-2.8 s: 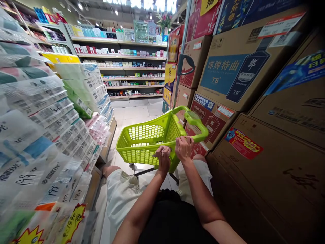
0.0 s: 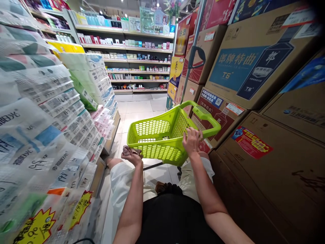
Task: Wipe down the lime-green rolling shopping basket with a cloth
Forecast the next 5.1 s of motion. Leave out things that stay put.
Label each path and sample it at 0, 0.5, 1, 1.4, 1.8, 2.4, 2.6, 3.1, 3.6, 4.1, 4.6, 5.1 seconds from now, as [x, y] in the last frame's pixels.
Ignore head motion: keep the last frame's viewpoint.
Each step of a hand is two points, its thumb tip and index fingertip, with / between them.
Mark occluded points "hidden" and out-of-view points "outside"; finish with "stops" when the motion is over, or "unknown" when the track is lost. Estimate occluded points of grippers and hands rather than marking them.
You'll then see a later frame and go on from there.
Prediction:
lime-green rolling shopping basket: [167, 138] [167, 133] [168, 130] [166, 133] [166, 132] stops
pinkish-gray cloth: [133, 148] [129, 150] [139, 155] [130, 151] [135, 151] [132, 146] [140, 154] [139, 152] [137, 153] [135, 156] [137, 158] [140, 161]
right hand: [182, 133]/[182, 131] [151, 141]/[155, 144] [160, 138]/[161, 141] [159, 140]/[160, 144] [154, 145]/[154, 149] [154, 145]/[155, 149] [155, 145]/[155, 149] [159, 148]/[161, 153] stops

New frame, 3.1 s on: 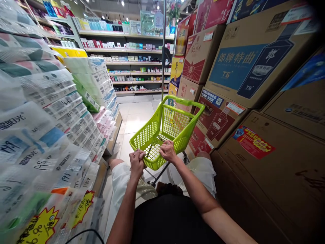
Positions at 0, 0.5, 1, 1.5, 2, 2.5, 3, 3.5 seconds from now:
pinkish-gray cloth: [139, 154] [138, 155] [135, 157] [138, 160] [141, 162] [141, 161] [148, 164] [151, 166]
left hand: [140, 155]/[144, 152] [139, 156]/[142, 153] [136, 156]/[135, 154] unknown
right hand: [159, 150]/[161, 154] [161, 150]/[163, 155] [161, 150]/[163, 155] [161, 150]/[163, 155] [161, 149]/[163, 154] [160, 148]/[162, 153] [161, 145]/[160, 151] [163, 144]/[163, 151]

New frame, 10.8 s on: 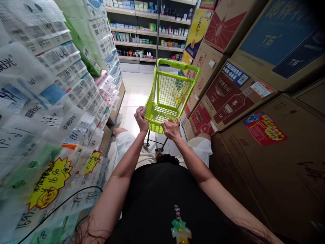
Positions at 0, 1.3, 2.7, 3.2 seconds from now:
lime-green rolling shopping basket: [169, 99] [162, 103] [163, 100] [163, 100]
pinkish-gray cloth: [142, 111] [155, 119] [147, 95] [145, 97]
left hand: [143, 116]/[141, 110] [152, 118]/[157, 120] [148, 98]/[153, 95] [148, 103]/[145, 95]
right hand: [162, 124]/[164, 129] [177, 119]/[177, 124] [160, 128]/[161, 121] [164, 127]/[163, 121]

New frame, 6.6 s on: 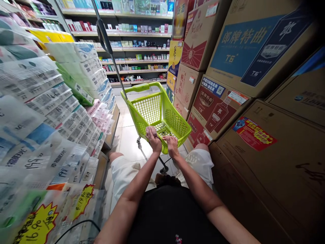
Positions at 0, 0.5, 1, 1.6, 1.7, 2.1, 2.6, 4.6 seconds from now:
pinkish-gray cloth: [151, 132] [155, 137] [149, 127] [140, 128] [136, 122] [129, 111] [125, 101] [135, 125]
left hand: [155, 137]/[150, 129] [160, 143]/[155, 135] [152, 132]/[148, 125] [141, 127]/[137, 121] [139, 124]/[134, 117] [134, 114]/[131, 108] [132, 106]/[133, 103] [137, 121]/[134, 116]
right hand: [168, 138]/[161, 140] [169, 138]/[161, 141] [168, 140]/[161, 141] [168, 136]/[162, 140] [166, 134]/[161, 137] [155, 135]/[156, 137] [157, 134]/[158, 136] [156, 137]/[156, 134]

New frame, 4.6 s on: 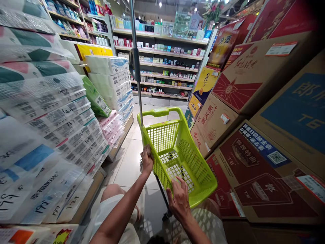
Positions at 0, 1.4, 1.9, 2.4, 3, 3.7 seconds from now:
pinkish-gray cloth: [145, 155] hidden hidden hidden [138, 150] [132, 132]
right hand: [167, 188]/[167, 180] [169, 176]/[174, 171] [176, 175]/[179, 170] [178, 175]/[180, 171] stops

